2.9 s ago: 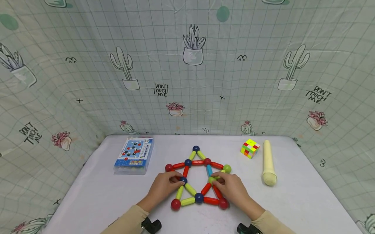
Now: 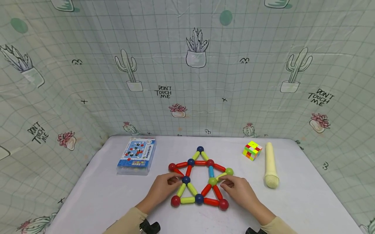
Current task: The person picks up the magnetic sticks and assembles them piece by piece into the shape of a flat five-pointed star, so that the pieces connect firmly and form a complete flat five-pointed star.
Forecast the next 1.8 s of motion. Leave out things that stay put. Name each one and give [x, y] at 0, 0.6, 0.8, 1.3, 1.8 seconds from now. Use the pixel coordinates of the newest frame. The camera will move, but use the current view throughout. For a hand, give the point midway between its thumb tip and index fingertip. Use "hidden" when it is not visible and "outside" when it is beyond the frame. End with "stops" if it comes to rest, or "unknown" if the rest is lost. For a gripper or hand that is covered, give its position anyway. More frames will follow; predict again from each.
right hand: [220, 182] [212, 180] stops

